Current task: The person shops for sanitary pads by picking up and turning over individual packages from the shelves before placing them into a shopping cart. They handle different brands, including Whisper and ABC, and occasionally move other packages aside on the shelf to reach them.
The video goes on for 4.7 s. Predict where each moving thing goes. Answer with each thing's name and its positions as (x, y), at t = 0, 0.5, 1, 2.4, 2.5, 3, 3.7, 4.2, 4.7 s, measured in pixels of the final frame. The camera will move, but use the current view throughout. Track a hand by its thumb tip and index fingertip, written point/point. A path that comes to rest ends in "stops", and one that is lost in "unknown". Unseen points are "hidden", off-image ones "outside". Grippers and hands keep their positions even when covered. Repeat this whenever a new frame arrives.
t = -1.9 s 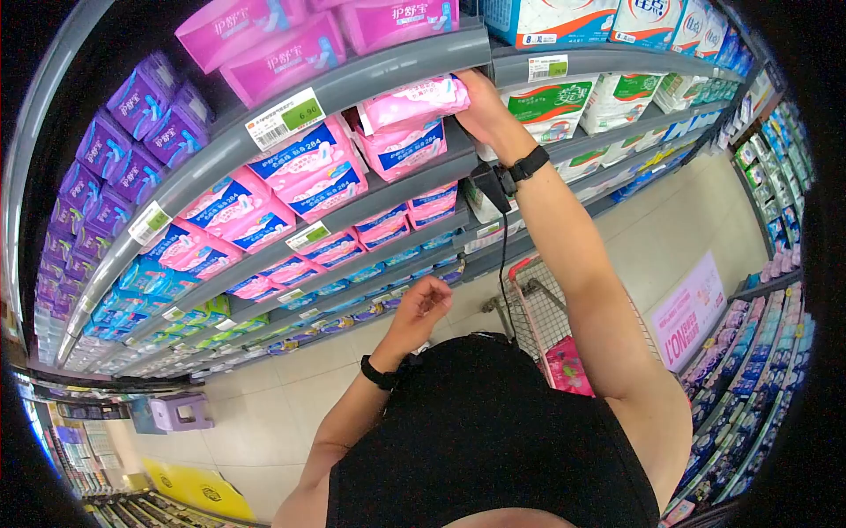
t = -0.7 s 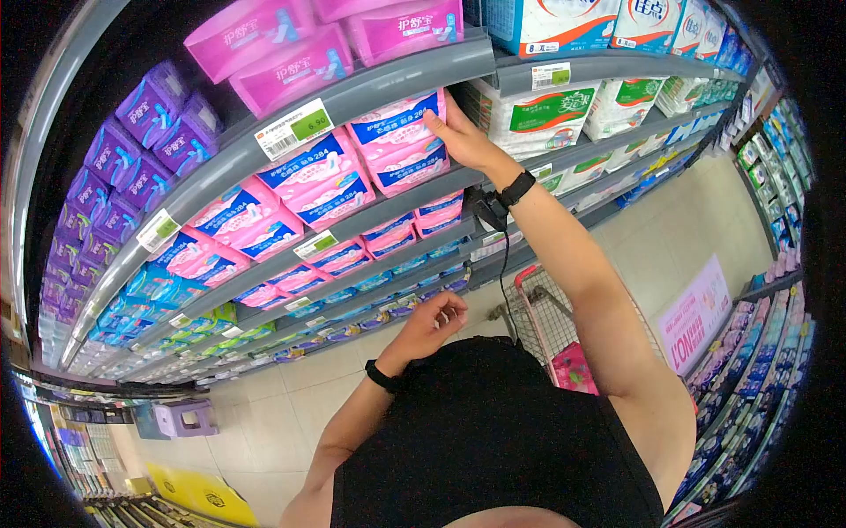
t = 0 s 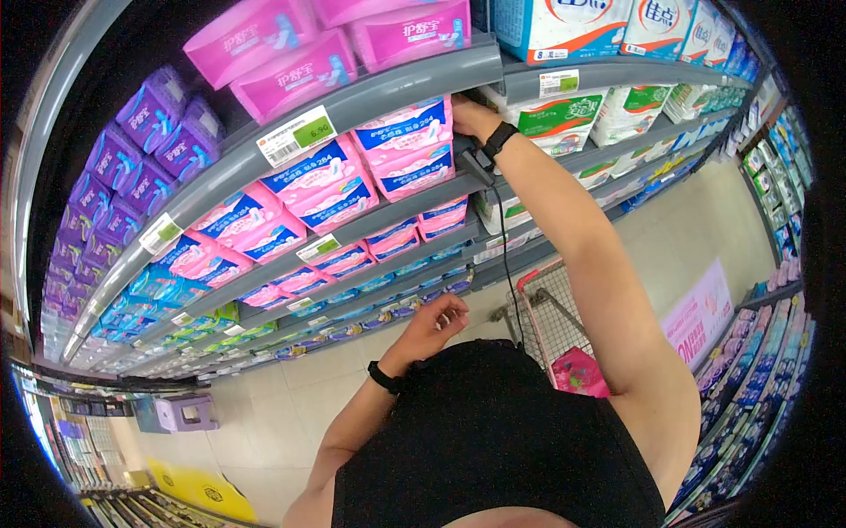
wire shopping cart with red trim: (571, 330) (571, 330) (571, 330) (571, 330) (571, 330) (571, 330) (587, 367) (596, 385) (575, 419)
left hand: (467, 320)/(465, 312) (467, 317)/(465, 309) (456, 311)/(454, 304) (438, 311)/(434, 303) (433, 312)/(430, 306) (440, 338)/(439, 330) (469, 369)/(471, 359) (497, 446)/(495, 435) (485, 508)/(478, 497)
right hand: (422, 93)/(412, 92) (420, 89)/(408, 92) (412, 79)/(400, 85) (427, 76)/(412, 82) (436, 81)/(420, 87) (494, 147)/(482, 145) (547, 411)/(562, 409) (542, 377)/(546, 373) (527, 407)/(531, 399)

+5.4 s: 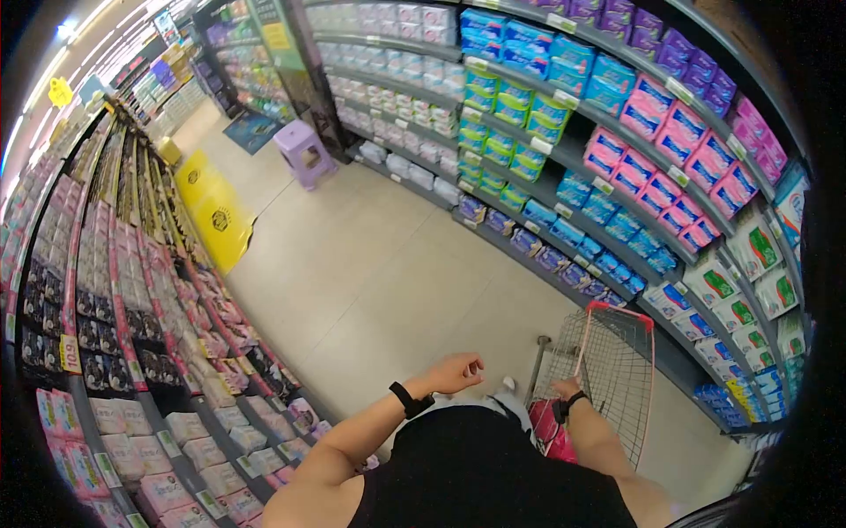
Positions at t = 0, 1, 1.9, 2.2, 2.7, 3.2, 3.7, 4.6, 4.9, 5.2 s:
wire shopping cart with red trim: (605, 389) (526, 306) (407, 286) (381, 252) (383, 205) (384, 185) (379, 157) (411, 134) stops
left hand: (483, 380)/(481, 369) (339, 259)/(339, 256) (245, 227)/(250, 224) (262, 196)/(268, 192) (282, 149)/(287, 147) (311, 117)/(318, 114) (333, 93)/(340, 91) (364, 92)/(370, 93) (371, 87)/(377, 88) (364, 80)/(370, 80)
right hand: (551, 381)/(578, 374) (492, 351)/(502, 356) (395, 304)/(401, 320) (364, 275)/(371, 294) (360, 234)/(362, 255) (360, 208)/(362, 227) (360, 179)/(359, 198) (402, 155)/(411, 171) (427, 36)/(444, 29) (440, 20)/(467, 10)

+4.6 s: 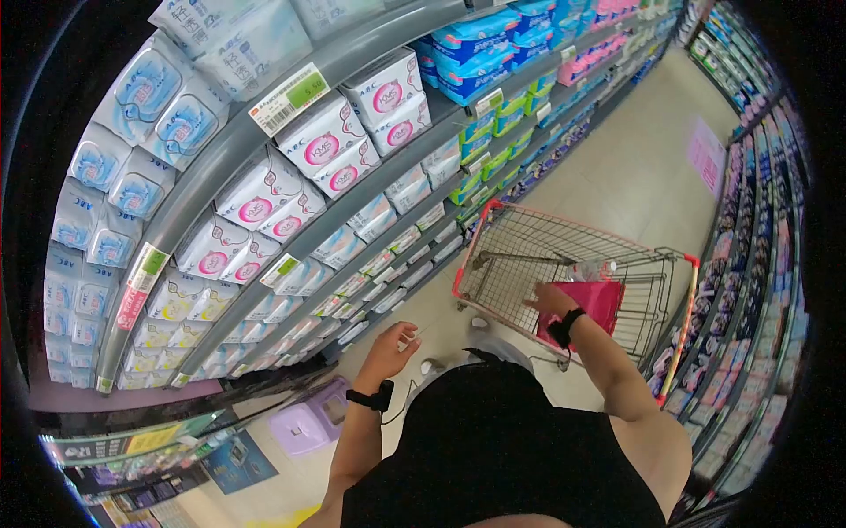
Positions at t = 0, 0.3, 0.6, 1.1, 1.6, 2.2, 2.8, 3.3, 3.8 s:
white ABC pad pack with pink circle: (385, 88) (385, 88) (389, 89) (416, 86) (414, 316) (407, 292) (394, 300) (398, 295) (400, 295)
left hand: (420, 344)/(414, 331) (426, 330)/(420, 318) (399, 339)/(392, 325) (379, 338)/(373, 324) (410, 341)/(377, 285) (374, 312)/(362, 286) (359, 319)/(345, 298) (362, 319)/(344, 299) (371, 319)/(353, 293)
right hand: (520, 304)/(533, 297) (453, 163)/(456, 114) (385, 101)/(409, 34) (404, 103)/(432, 55) (415, 293)/(401, 269) (415, 291)/(416, 273) (411, 300)/(408, 272) (420, 289)/(417, 275) (421, 296)/(417, 283)

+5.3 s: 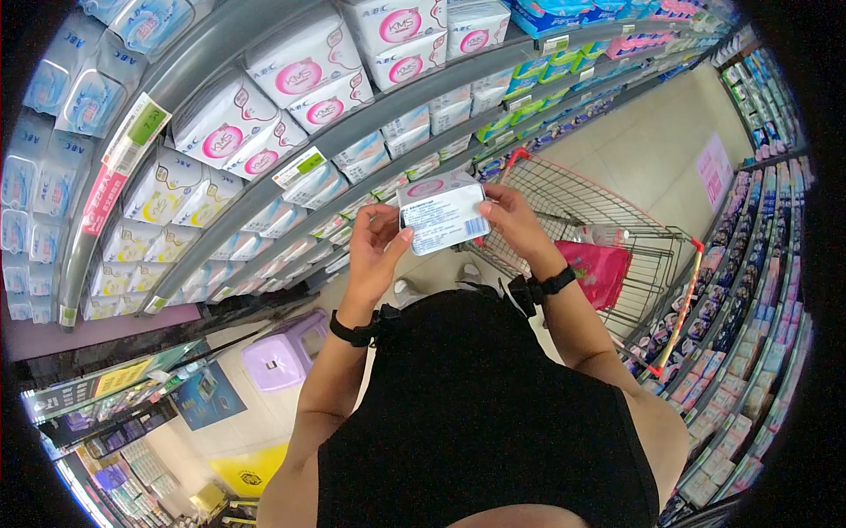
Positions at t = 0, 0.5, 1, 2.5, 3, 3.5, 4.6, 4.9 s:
white ABC pad pack with pink circle: (443, 213) (389, 229) (412, 241) (410, 255) (430, 254) (439, 269) (655, 233) (586, 247)
left hand: (410, 232)/(392, 209) (405, 232)/(386, 210) (408, 235)/(389, 214) (417, 242)/(411, 242) (401, 255)/(417, 242) (396, 279)/(413, 261) (469, 248)/(457, 221) (468, 247)/(467, 239)
right hand: (477, 204)/(467, 192) (478, 197)/(467, 185) (466, 216)/(455, 202) (465, 233)/(459, 180) (475, 235)/(449, 192) (476, 255)/(444, 207) (532, 207)/(514, 200) (566, 237)/(554, 238)

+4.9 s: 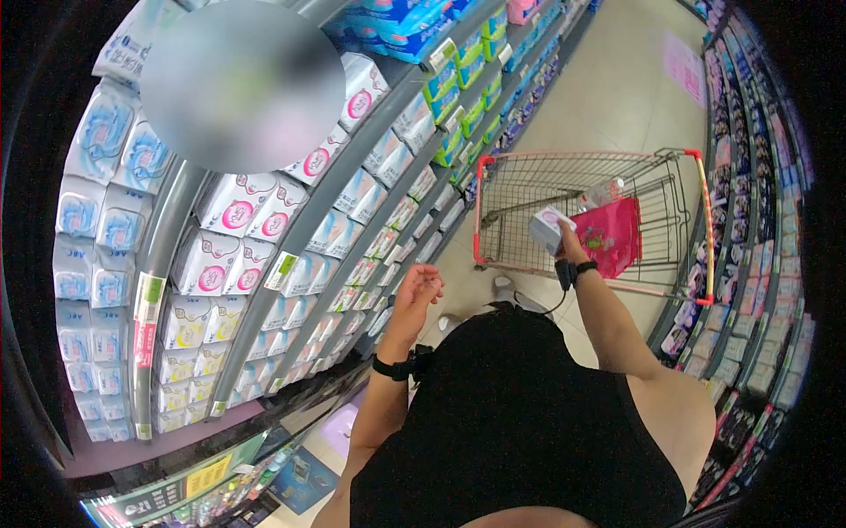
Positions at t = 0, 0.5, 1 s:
white ABC pad pack with pink circle: (550, 230) (462, 251) (462, 251)
left hand: (436, 281)/(436, 273) (436, 290)/(433, 284) (410, 310)/(408, 304)
right hand: (557, 217)/(550, 223) (479, 216)/(483, 226) (355, 128)/(342, 91)

